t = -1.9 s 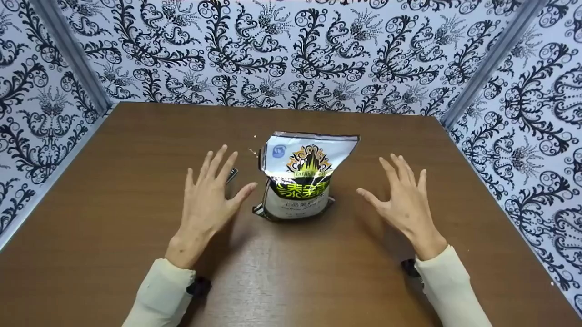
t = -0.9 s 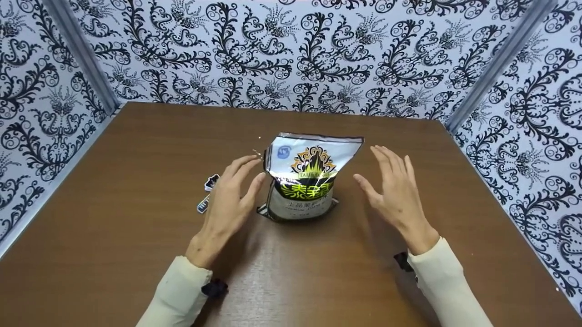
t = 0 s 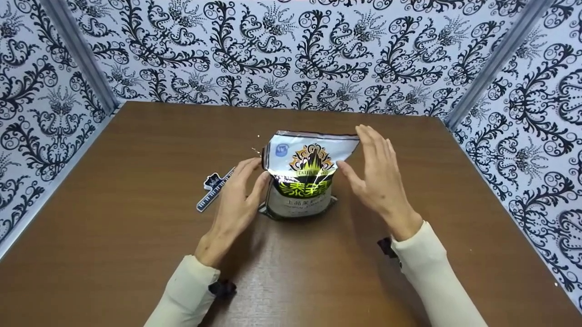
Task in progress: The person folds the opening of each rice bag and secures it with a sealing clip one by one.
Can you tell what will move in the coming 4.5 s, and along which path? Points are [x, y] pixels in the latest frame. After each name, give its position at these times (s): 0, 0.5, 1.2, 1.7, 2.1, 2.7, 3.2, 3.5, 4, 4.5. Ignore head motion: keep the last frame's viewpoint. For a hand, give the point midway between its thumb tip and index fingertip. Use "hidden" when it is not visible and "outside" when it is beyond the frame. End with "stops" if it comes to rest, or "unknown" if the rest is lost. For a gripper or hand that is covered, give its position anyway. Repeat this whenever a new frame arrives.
right hand: [349, 146] [334, 141] [314, 138] [303, 137] [297, 140] [298, 145] [302, 146] [302, 145] [284, 147] [292, 149]

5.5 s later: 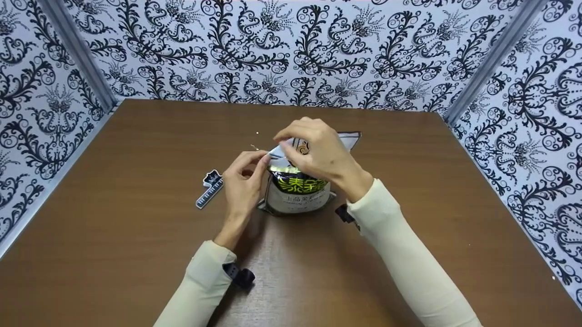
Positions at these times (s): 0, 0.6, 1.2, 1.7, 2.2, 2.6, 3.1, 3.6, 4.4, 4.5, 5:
right hand: [281, 144] [271, 156] [269, 158] [271, 157] [277, 152] [280, 148] [284, 147] [291, 143] [295, 140] stops

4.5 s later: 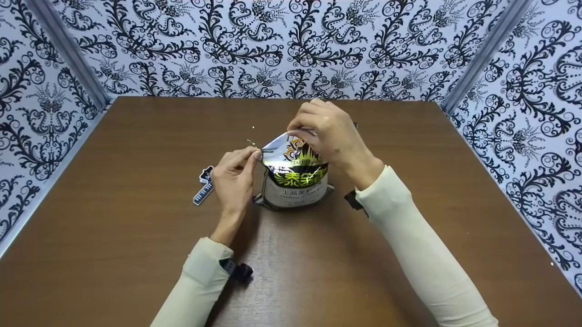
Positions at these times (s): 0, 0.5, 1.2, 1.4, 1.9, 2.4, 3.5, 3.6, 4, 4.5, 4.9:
piano-key sealing clip: [208, 184] [208, 184] [208, 184] [208, 184] [208, 184] [208, 178] [207, 165] [212, 157] [221, 144] [223, 146] [230, 148]
left hand: [261, 152] [258, 152] [226, 167] [219, 168] [208, 173] [206, 177] [211, 163] [215, 158] [225, 146] [231, 144] [241, 145]

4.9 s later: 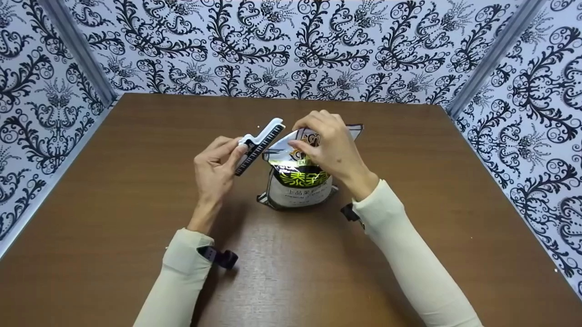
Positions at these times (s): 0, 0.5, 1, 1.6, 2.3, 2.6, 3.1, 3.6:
piano-key sealing clip: [256, 145] [265, 147] [264, 144] [269, 145] [273, 145] [276, 144] [282, 141] [285, 141]
left hand: [247, 144] [253, 146] [253, 143] [259, 144] [262, 142] [265, 142] [270, 138] [275, 137]
right hand: [292, 140] [293, 139] [294, 139] [295, 138] [303, 134] [309, 133] stops

